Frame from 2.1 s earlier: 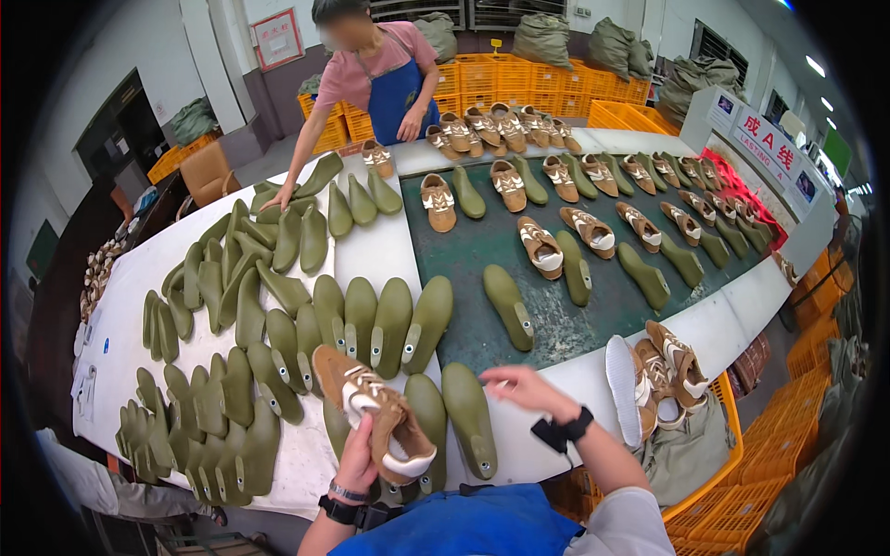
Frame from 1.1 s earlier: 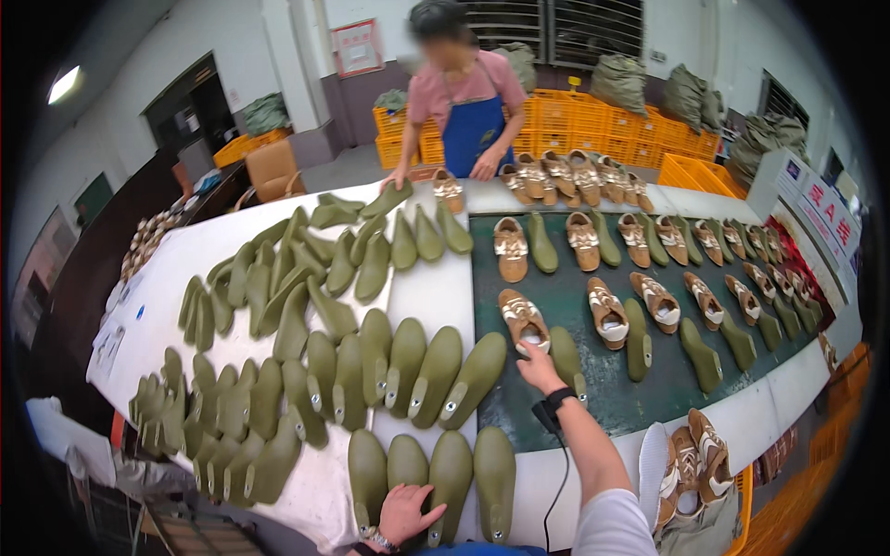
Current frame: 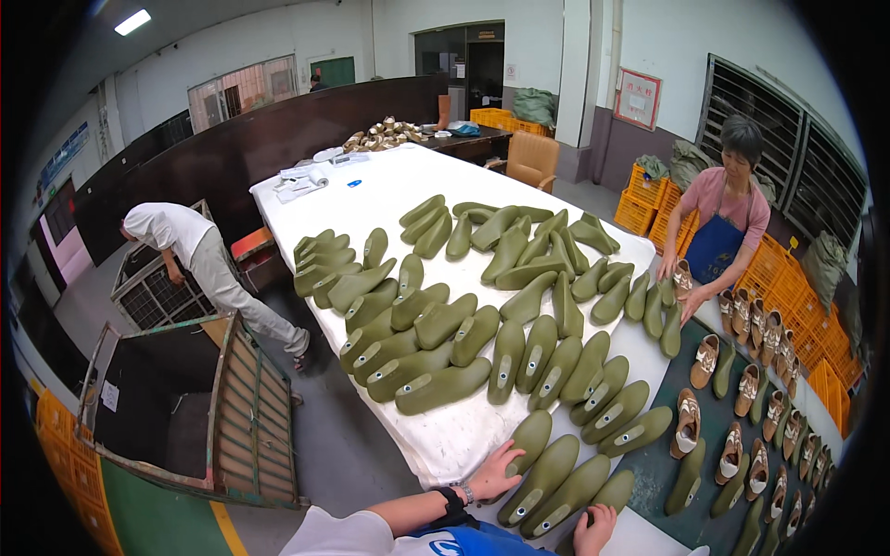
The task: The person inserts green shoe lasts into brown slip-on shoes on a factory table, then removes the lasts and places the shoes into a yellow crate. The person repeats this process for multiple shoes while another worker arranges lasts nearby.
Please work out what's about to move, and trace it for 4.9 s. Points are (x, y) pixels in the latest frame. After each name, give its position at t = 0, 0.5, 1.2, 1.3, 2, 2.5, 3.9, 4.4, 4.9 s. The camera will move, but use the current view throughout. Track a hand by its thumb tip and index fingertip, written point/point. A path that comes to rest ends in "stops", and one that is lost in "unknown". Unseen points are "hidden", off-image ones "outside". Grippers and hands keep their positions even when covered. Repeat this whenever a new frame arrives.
left hand: (518, 477)/(522, 452) (515, 478)/(520, 453) (517, 475)/(525, 448) (517, 475)/(525, 448) (509, 480)/(516, 454) (537, 500)/(538, 478) (529, 469)/(516, 434) (533, 470)/(521, 434) (537, 470)/(528, 434)

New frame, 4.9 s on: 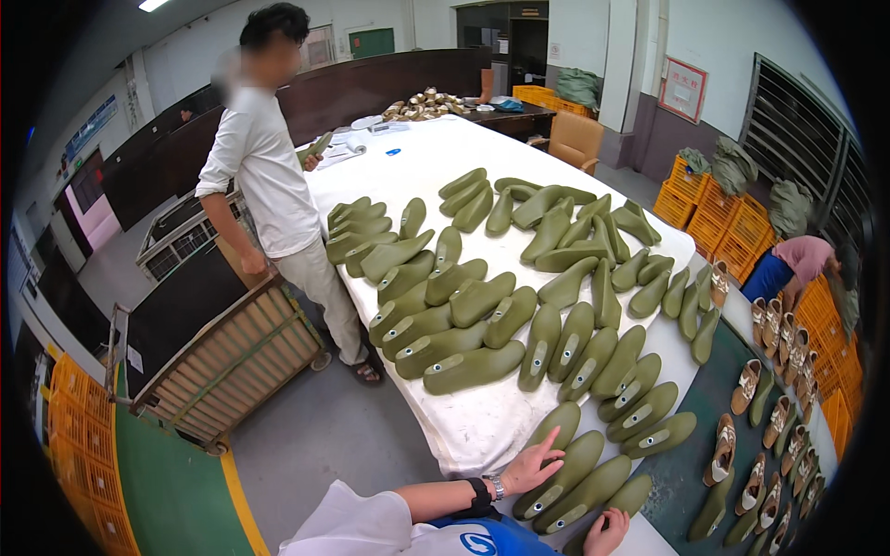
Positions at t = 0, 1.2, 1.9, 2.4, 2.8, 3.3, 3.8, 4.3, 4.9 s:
brown shoe with white stripes: outside outside outside outside outside outside outside (613, 553) (628, 548)
green shoe last: (659, 435) (659, 435) (669, 437) (685, 452) (691, 460) (700, 474) stops
left hand: (559, 463)/(554, 424) (436, 366)/(456, 369) (557, 507)/(574, 490) (554, 500)/(566, 487) (550, 492)/(561, 480) (549, 483)/(561, 474) (559, 481)/(578, 466) (584, 453)/(588, 446) (607, 452)/(605, 471)
right hand: (604, 518)/(607, 513) outside (642, 443)/(652, 441) (668, 474)/(670, 469) (664, 488)/(675, 476) outside outside outside/(619, 550) outside

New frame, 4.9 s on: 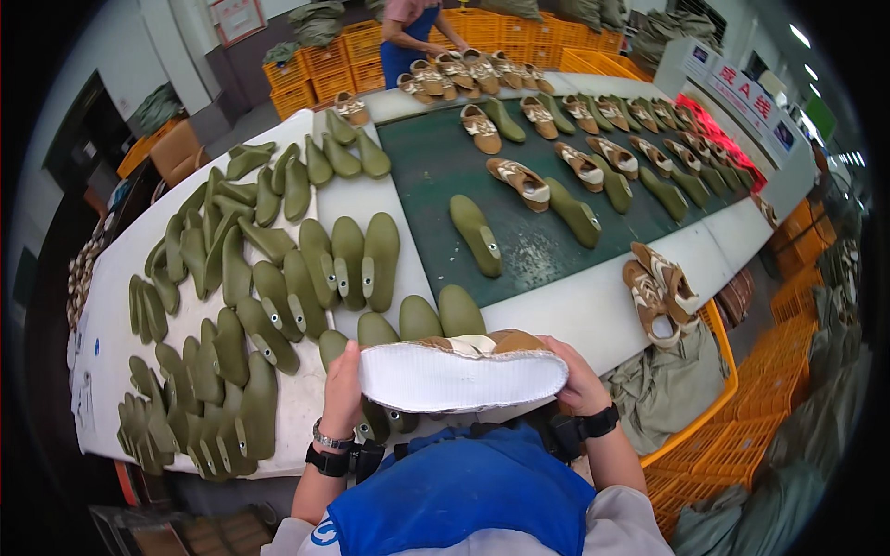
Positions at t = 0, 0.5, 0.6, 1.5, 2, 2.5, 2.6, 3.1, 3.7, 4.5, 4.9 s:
brown shoe with white stripes: (462, 373) (454, 242) (441, 230) (428, 195) stops
left hand: (350, 344)/(378, 348) (401, 392)/(390, 378) (400, 393)/(391, 379) (404, 384)/(390, 368) (408, 441)/(393, 412) (333, 534)/(319, 523) (337, 543)/(323, 533) (312, 529)/(308, 521) (219, 417)/(211, 390) (235, 322)/(234, 309) (239, 277)/(234, 277)
right hand: (548, 335)/(521, 338) (470, 255)/(470, 238) (454, 239)/(451, 226) (449, 365)/(440, 354) (452, 351)/(447, 340) (380, 399)/(375, 367) (377, 394)/(374, 363) (370, 398)/(366, 374) (367, 402)/(368, 380) (373, 398)/(381, 378) (377, 402)/(384, 382)

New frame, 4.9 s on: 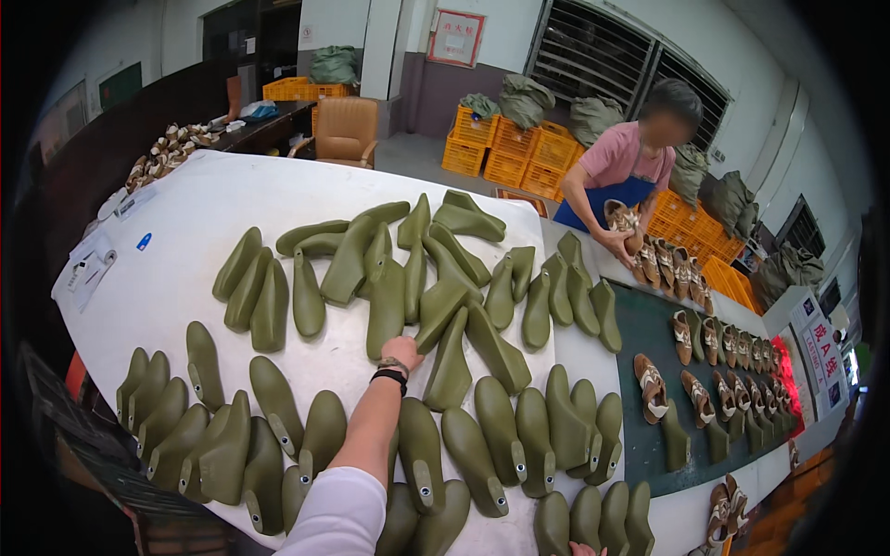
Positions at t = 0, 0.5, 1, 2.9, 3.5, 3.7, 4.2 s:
brown shoe with white stripes: (626, 227) (626, 227) (600, 403) (505, 496) (494, 506) (483, 504) (446, 471)
brown shoe with white stripes: (619, 220) (619, 220) (596, 370) (480, 528) (462, 536) (460, 534) (438, 504)
left hand: (421, 353)/(409, 345) (426, 358)/(421, 349) (502, 459)/(511, 425) outside/(446, 511) outside/(456, 533) outside/(434, 528) outside/(284, 541)
right hand: outside/(573, 543) outside/(574, 540) (629, 408)/(652, 374) outside/(517, 520) outside/(520, 534) outside/(500, 533) (472, 534)/(482, 496)

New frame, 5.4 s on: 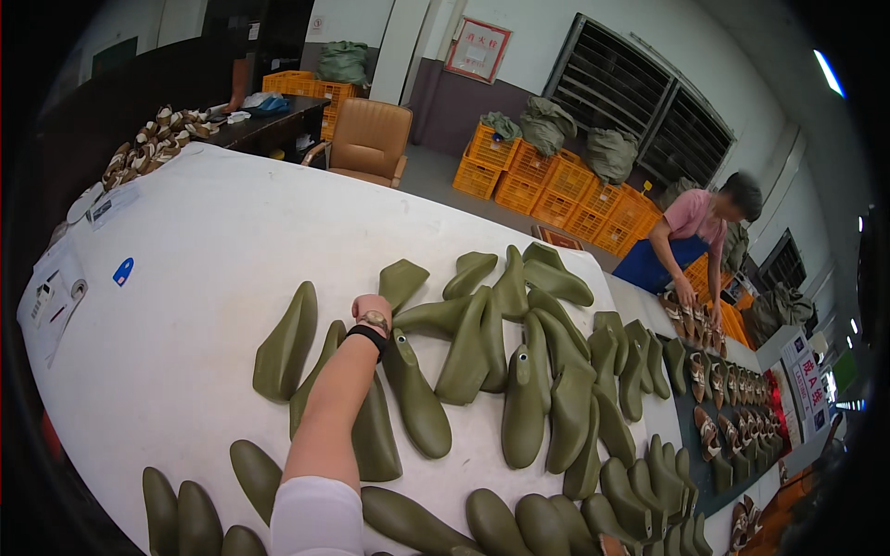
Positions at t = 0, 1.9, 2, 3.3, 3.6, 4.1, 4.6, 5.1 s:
green shoe last: (398, 285) outside outside outside outside (732, 487) (686, 473) (662, 446)
brown shoe with white stripes: hidden outside outside (704, 537) stops
brown shoe with white stripes: hidden outside outside (694, 546) stops
right hand: outside outside outside (709, 541)/(716, 531) (748, 521)/(736, 537) (752, 495)/(747, 481) (695, 486)/(700, 476) (703, 466)/(691, 453)

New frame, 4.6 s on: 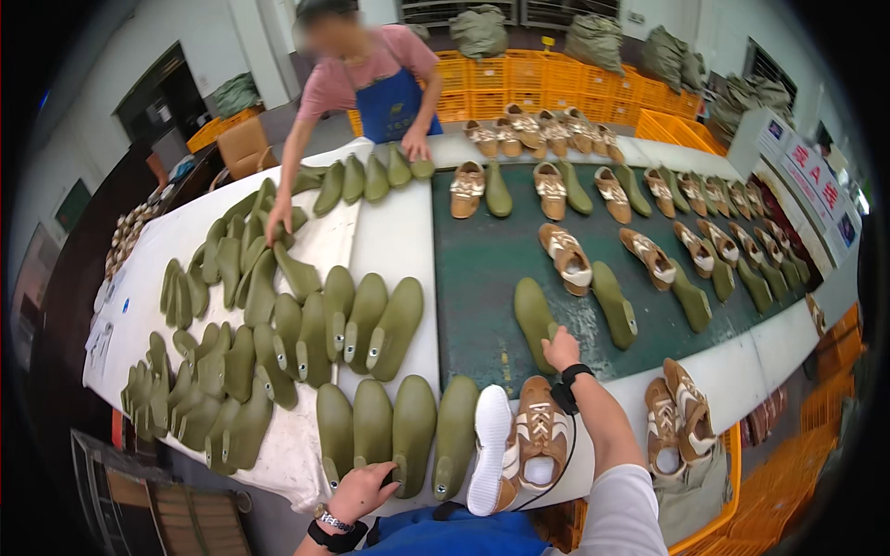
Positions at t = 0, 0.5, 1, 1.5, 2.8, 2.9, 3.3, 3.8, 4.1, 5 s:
green shoe last: (535, 322) (398, 283) (362, 233) stops
brown shoe with white stripes: (541, 431) (541, 431) (531, 376) (559, 385) (563, 381) (563, 381) (563, 381) (578, 405) (553, 331) (484, 262)
brown shoe with white stripes: (494, 449) (494, 449) (494, 449) (494, 449) (494, 449) (494, 449) (494, 449) (494, 449) (494, 449) (531, 445)
green shoe last: (396, 327) (396, 327) (396, 327) (396, 327) (547, 293) stops
left hand: (399, 487)/(395, 468) (393, 473)/(387, 451) (390, 467)/(386, 450) (380, 460)/(381, 446) (375, 459)/(377, 450) (374, 459)/(376, 450) (372, 458)/(374, 450) (372, 457)/(373, 448) (373, 458)/(374, 451) (392, 450)/(391, 441)
right hand: (547, 343)/(563, 327) (427, 299)/(426, 285) (517, 398)/(513, 382) (578, 439)/(582, 428) (553, 315)/(545, 304) (553, 315)/(546, 305) (557, 325)/(556, 302) (579, 459)/(587, 444) (568, 381)/(571, 363) (552, 437)/(539, 416)

